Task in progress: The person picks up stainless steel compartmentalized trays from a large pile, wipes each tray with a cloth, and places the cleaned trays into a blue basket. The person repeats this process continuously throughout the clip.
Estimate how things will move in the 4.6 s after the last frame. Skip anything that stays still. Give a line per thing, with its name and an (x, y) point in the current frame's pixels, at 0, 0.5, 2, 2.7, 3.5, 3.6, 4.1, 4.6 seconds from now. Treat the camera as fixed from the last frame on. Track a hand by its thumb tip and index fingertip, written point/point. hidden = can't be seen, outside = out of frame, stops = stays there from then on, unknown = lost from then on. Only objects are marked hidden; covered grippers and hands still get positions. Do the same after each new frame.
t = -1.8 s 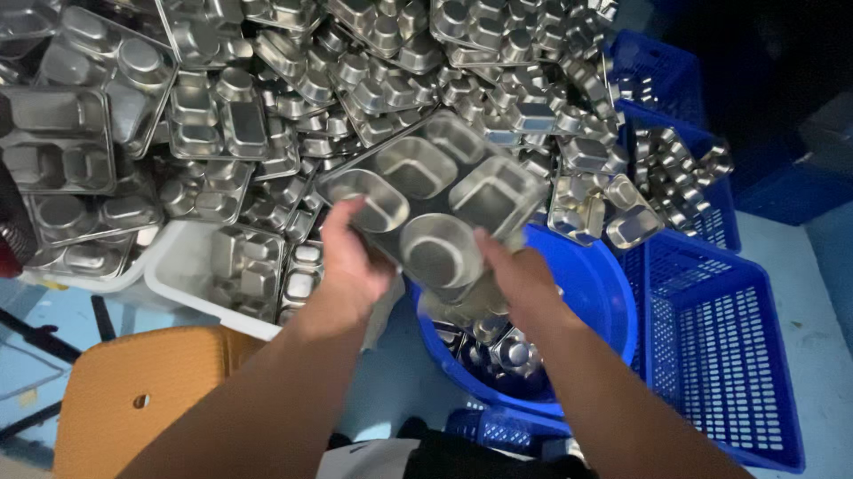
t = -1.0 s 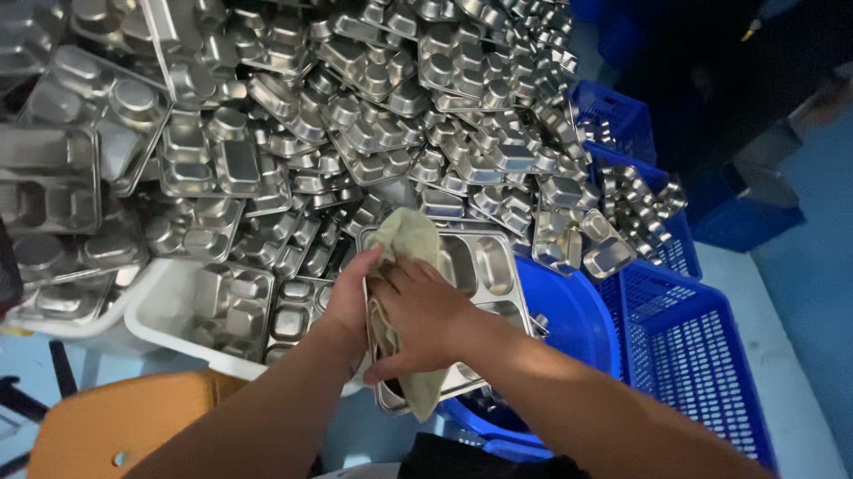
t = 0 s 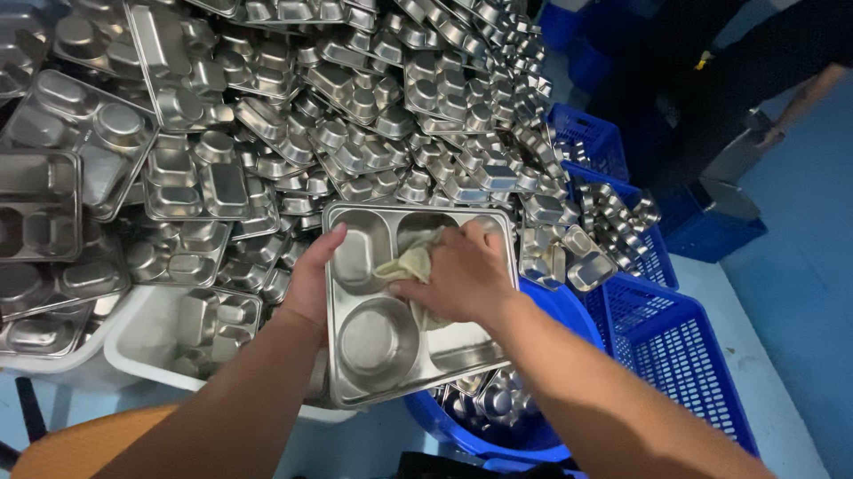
steel compartment tray: (421, 301) (426, 309) (396, 249) (315, 237) (311, 221) (302, 233) (316, 236) (441, 273)
pale green cloth: (420, 269) (434, 255) (458, 250) (356, 243) (284, 277) (266, 303) (289, 291) (439, 364)
left hand: (337, 230)/(380, 244) (341, 239)/(380, 250) (313, 199)/(354, 197) (220, 191)/(265, 187) (235, 171)/(217, 169) (224, 179)/(217, 179) (214, 189)/(254, 194) (400, 244)/(400, 250)
right hand: (394, 293)/(424, 268) (423, 270)/(435, 258) (430, 270)/(442, 272) (332, 245)/(360, 229) (277, 364)/(273, 289) (221, 327)/(222, 309) (293, 237)/(268, 252) (469, 334)/(446, 339)

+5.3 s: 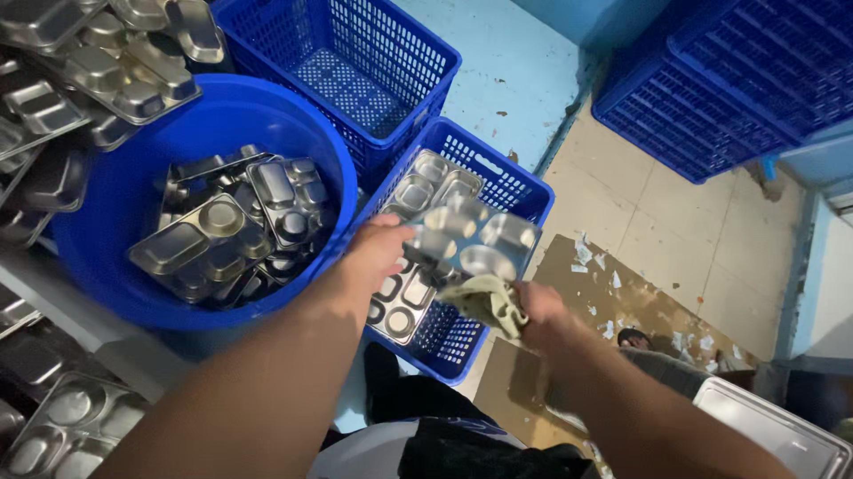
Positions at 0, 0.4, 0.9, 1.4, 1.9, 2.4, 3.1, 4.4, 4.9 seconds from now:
steel compartment tray: (473, 242) (475, 283) (475, 283) hidden hidden hidden hidden hidden hidden
pale green cloth: (488, 303) (488, 324) (293, 301) (73, 459) (10, 475) (24, 428) outside outside outside
left hand: (413, 231)/(400, 220) (386, 272)/(371, 265) (241, 269)/(247, 251) outside/(39, 475) outside/(34, 465) outside outside outside outside
right hand: (510, 294)/(507, 300) (497, 294)/(489, 305) (294, 278)/(262, 265) (30, 403)/(50, 380) (21, 441)/(29, 441) (11, 429)/(13, 427) outside outside outside

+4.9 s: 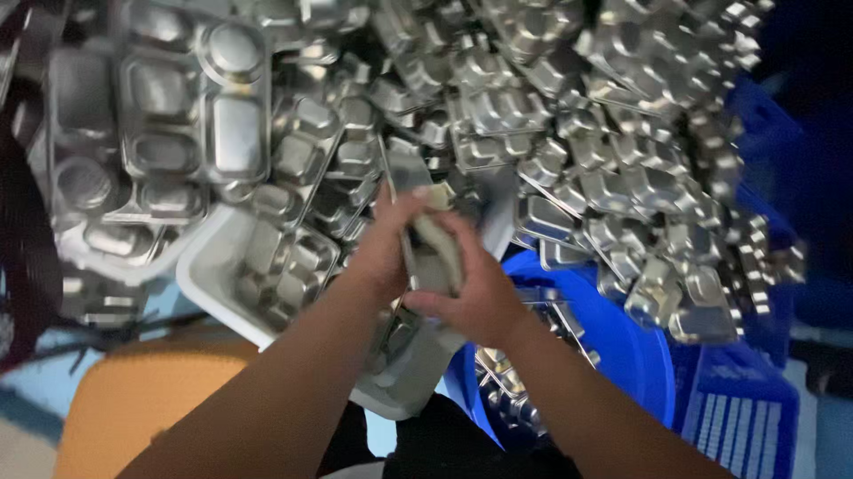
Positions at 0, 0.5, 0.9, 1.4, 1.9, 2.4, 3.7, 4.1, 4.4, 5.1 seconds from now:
pale green cloth: (437, 239) (580, 312) (674, 333) outside outside outside outside outside outside outside
steel compartment tray: (420, 226) (558, 445) hidden hidden outside hidden hidden hidden hidden outside
left hand: (416, 201)/(412, 190) (447, 234)/(498, 217) outside outside outside/(444, 459) outside outside outside outside outside
right hand: (420, 293)/(439, 221) (628, 312)/(612, 247) (690, 371)/(713, 350) outside outside outside outside outside outside outside

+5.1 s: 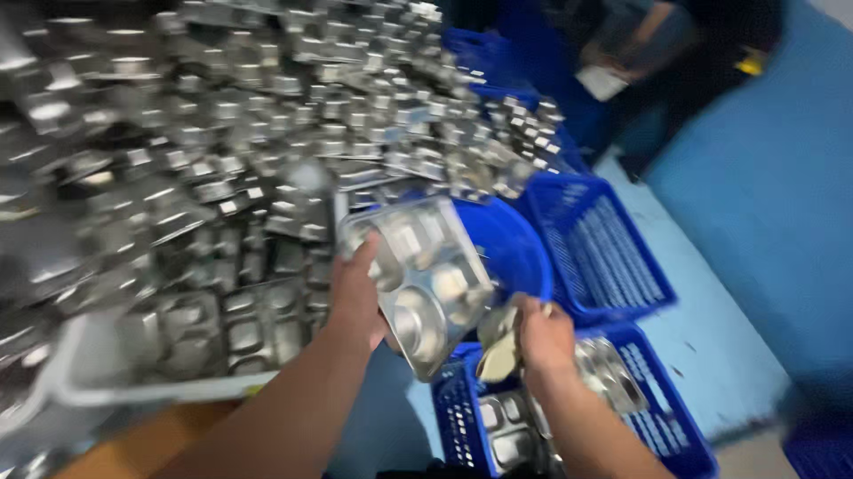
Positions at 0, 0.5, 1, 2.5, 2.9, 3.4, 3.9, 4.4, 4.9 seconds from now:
pale green cloth: (501, 341) outside (615, 471) (320, 320) (298, 281) (252, 207) (255, 269) (244, 255) (247, 243)
steel compartment tray: (417, 282) (546, 402) (623, 366) hidden hidden hidden hidden hidden hidden
left hand: (372, 241)/(372, 243) (510, 378)/(507, 383) (579, 365)/(561, 347) (336, 292)/(334, 263) (260, 309)/(259, 311) (211, 192)/(208, 183) (187, 270)/(154, 275) (208, 291)/(182, 289) (203, 261)/(196, 252)
right hand: (515, 299)/(509, 308) (577, 467)/(560, 467) (644, 455)/(630, 460) (344, 302)/(335, 284) (342, 218)/(336, 219) (289, 183)/(281, 187) (269, 216)/(265, 215) (234, 200)/(220, 201) (268, 202)/(269, 195)

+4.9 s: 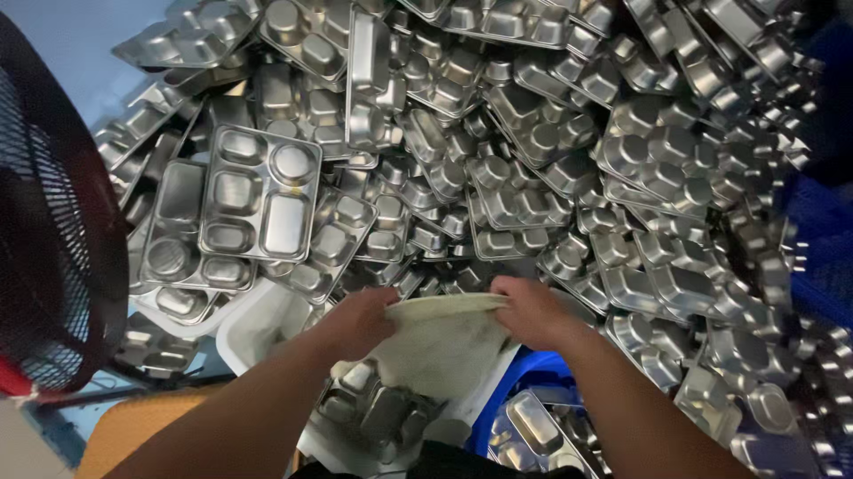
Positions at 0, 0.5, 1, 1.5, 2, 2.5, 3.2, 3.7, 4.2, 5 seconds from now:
pale green cloth: (440, 339) (423, 329) (433, 361) (463, 285) (447, 378) (435, 388) (419, 314) (424, 353) (415, 350) (416, 364)
steel compartment tray: (260, 194) (260, 194) (260, 194) (260, 194) (260, 194) (260, 194) (260, 194) (288, 178) (292, 182) (294, 190)
left hand: (392, 329)/(394, 310) (413, 312)/(417, 329) (432, 353)/(434, 351) (422, 254)/(453, 268) (426, 346)/(384, 318) (446, 404)/(445, 398) (392, 289)/(407, 295) (336, 239)/(301, 227) (265, 225)/(287, 245) (265, 241)/(284, 235)
right hand: (489, 314)/(495, 303) (424, 349)/(429, 343) (455, 365)/(457, 347) (511, 335)/(501, 305) (490, 346)/(482, 343) (458, 359)/(448, 380) (424, 310)/(424, 308) (429, 340)/(428, 340) (424, 345)/(423, 344) (438, 351)/(434, 358)

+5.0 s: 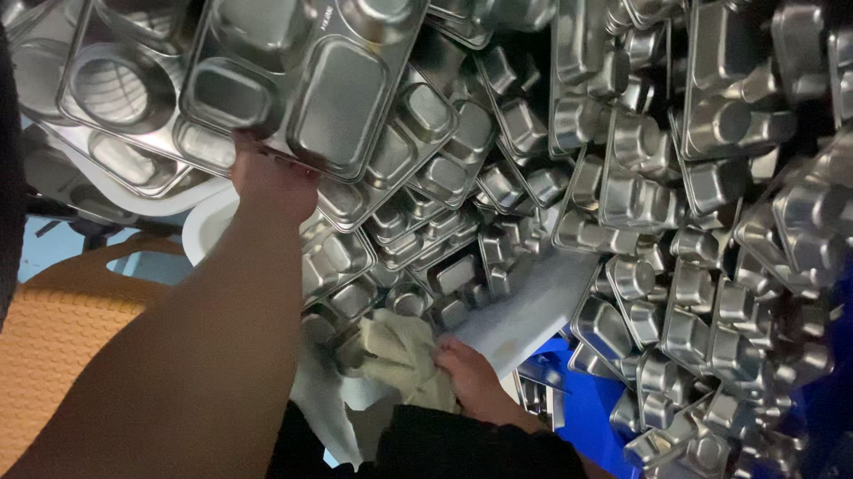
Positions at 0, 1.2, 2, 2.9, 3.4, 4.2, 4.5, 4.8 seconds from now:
pale green cloth: (404, 359) (459, 440) outside outside outside outside outside outside
left hand: (234, 128)/(269, 120) (193, 230)/(284, 199) outside outside outside outside outside outside
right hand: (437, 356)/(428, 356) (544, 337)/(507, 303) outside outside outside outside outside outside

